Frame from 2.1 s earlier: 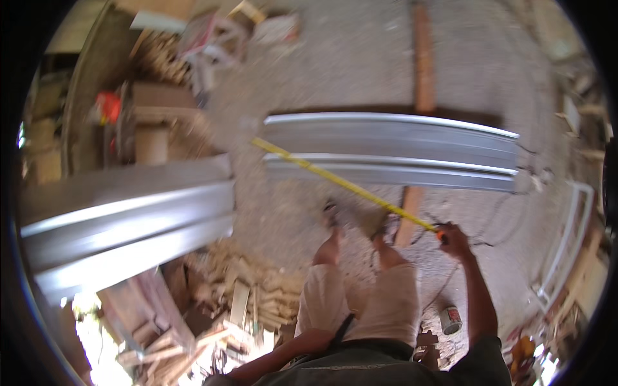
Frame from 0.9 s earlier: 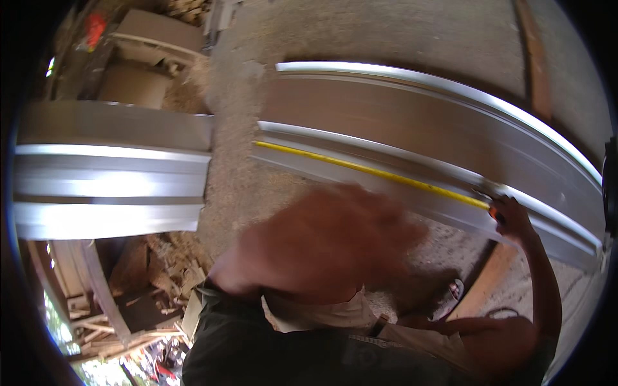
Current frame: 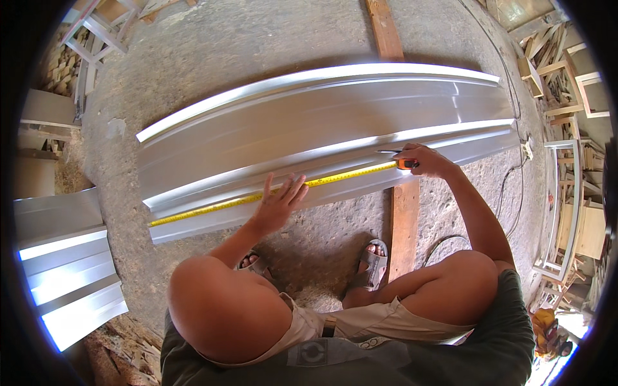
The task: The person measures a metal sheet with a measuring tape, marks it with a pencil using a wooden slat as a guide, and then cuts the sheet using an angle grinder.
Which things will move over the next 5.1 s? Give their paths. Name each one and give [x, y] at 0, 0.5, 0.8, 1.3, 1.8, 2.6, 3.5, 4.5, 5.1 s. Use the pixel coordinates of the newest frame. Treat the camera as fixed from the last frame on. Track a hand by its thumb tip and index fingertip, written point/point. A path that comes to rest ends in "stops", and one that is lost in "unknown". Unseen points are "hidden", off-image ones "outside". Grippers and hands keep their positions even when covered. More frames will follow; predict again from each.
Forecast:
orange tape measure with yellow blade: [407, 164] [413, 174] [419, 171] [411, 172] [392, 172] [374, 174] [393, 172] stops
black pencil: [390, 152] [397, 160] [406, 158] [401, 156] [421, 133] [349, 164] [379, 183] [373, 186] [374, 184]
left hand: [289, 204]/[307, 187] [239, 193]/[263, 181] [256, 207]/[267, 178] [312, 197]/[329, 178] [314, 194]/[329, 178] stops
right hand: [416, 172]/[396, 158] [419, 181]/[401, 167] [426, 180]/[413, 166] [420, 180]/[409, 166] [392, 173]/[411, 137] [345, 177]/[343, 163] [355, 177]/[357, 175] stops

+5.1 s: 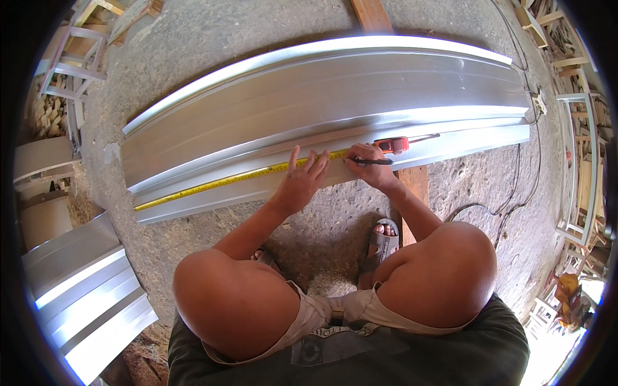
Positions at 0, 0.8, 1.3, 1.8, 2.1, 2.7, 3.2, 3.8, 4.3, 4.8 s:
orange tape measure with yellow blade: [391, 146] [381, 146] [368, 83] [351, 57] [359, 53] [354, 55] [364, 57] [388, 62] [369, 60] [371, 68]
black pencil: [373, 161] [384, 175] [385, 121] [364, 84] [373, 80] [362, 83] [369, 82] [385, 87] [361, 83] [353, 82]
left hand: [316, 180]/[326, 160] [315, 182]/[329, 159] [293, 159]/[276, 119] [292, 150]/[272, 119] [300, 159]/[288, 124] [278, 110]/[278, 79] [291, 71]/[285, 68] stops
right hand: [349, 161]/[350, 157] [379, 154]/[370, 141] [373, 94]/[361, 86] [361, 68]/[348, 61] [370, 65]/[357, 57] [359, 66]/[351, 56] [366, 60]/[357, 52] [387, 73]/[380, 52] [363, 69]/[355, 46] [340, 68]/[336, 56]

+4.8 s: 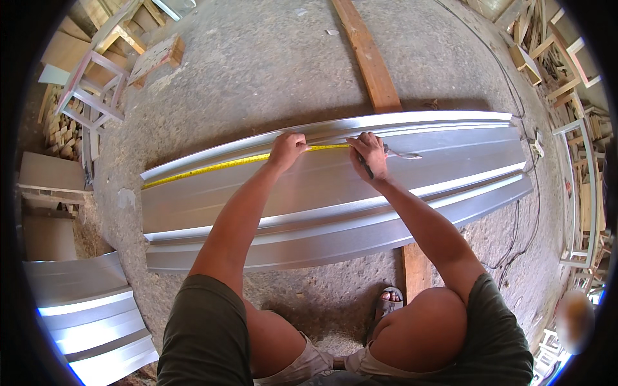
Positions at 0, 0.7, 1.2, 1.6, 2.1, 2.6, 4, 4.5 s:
orange tape measure with yellow blade: [380, 148] [378, 150] [378, 150] [379, 151] [364, 149] [355, 159] [446, 341] outside
black pencil: [364, 164] [356, 161] [356, 159] [356, 160] [367, 140] [356, 150] [437, 345] hidden
left hand: [308, 148]/[301, 146] [309, 148]/[302, 146] [310, 148]/[302, 147] [311, 149]/[302, 148] [317, 145]/[311, 143] [321, 154]/[314, 151] [375, 288]/[384, 283] [382, 266]/[391, 264]
right hand: [353, 150]/[349, 139] [347, 155]/[347, 153] [346, 154]/[347, 152] [347, 155]/[347, 154] [361, 147]/[361, 138] [357, 166]/[348, 142] [435, 335]/[458, 336] outside

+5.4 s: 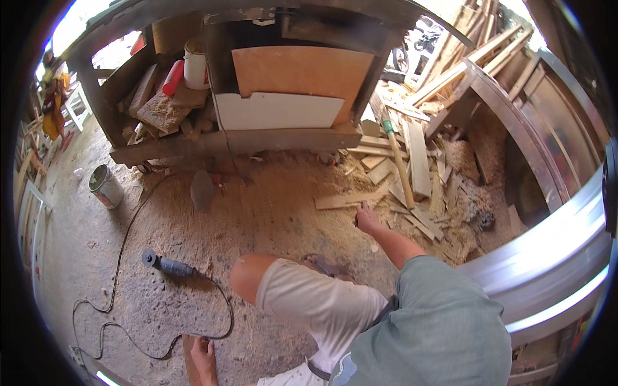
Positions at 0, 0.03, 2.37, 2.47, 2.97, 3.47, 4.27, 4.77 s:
black pencil: hidden hidden [418, 164] [421, 178] hidden hidden outside outside
pale wooden slat: [404, 140] [404, 140] [400, 137] [398, 147] [360, 158] [236, 201] outside outside
left hand: [216, 349]/[204, 337] [215, 348]/[204, 334] [135, 349]/[119, 337] [135, 347]/[119, 335] [165, 326]/[148, 310] outside outside outside
right hand: [357, 220]/[360, 207] [356, 220]/[359, 207] [414, 163]/[416, 161] [412, 172]/[413, 172] [382, 142]/[378, 144] [222, 183]/[213, 185] outside outside

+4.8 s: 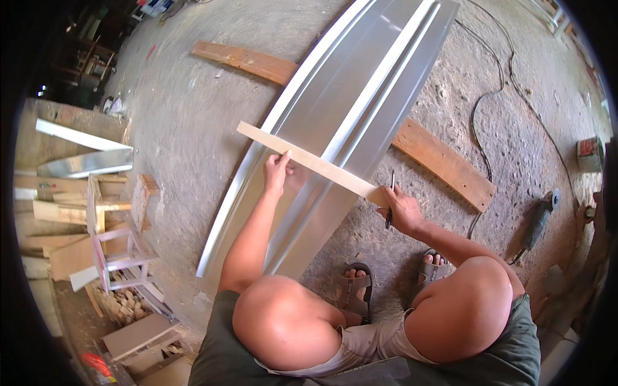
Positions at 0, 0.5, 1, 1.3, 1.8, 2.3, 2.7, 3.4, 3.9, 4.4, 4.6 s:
black pencil: [391, 200] [383, 204] [380, 206] [381, 206] [380, 207] [380, 206] [379, 207] [379, 208] [385, 195] [330, 108] [297, 115]
left hand: [290, 153]/[284, 155] [300, 163]/[279, 150] [297, 163]/[278, 151] [298, 162]/[279, 150] [299, 162]/[280, 150] [302, 162]/[281, 149] [302, 162]/[280, 149] [302, 162]/[281, 148] [307, 162]/[284, 148] stops
right hand: [381, 212]/[383, 191] [377, 215]/[375, 191] [375, 217]/[372, 192] [375, 216]/[372, 192] [374, 217]/[372, 192] [375, 217]/[372, 191] [373, 218]/[372, 191] [373, 218]/[372, 192] [370, 204]/[375, 172] [322, 116]/[315, 110] [296, 119]/[289, 115]

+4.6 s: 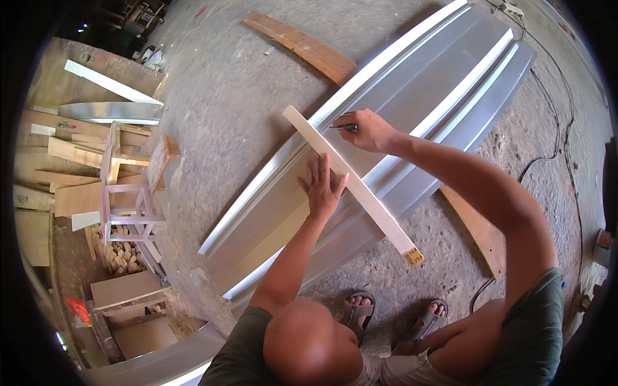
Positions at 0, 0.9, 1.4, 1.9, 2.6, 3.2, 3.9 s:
black pencil: [346, 127] [356, 168] [343, 155] [390, 205] [394, 206] [462, 254] [480, 346]
pale wooden slat: [351, 180] [350, 183] [350, 185] [351, 185] [352, 186] [348, 185] [244, 213]
right hand: [343, 132]/[336, 124] [362, 171]/[357, 172] [350, 161]/[347, 162] [387, 212]/[386, 207] [389, 214]/[385, 207] [461, 273]/[468, 265] [477, 339]/[479, 342]

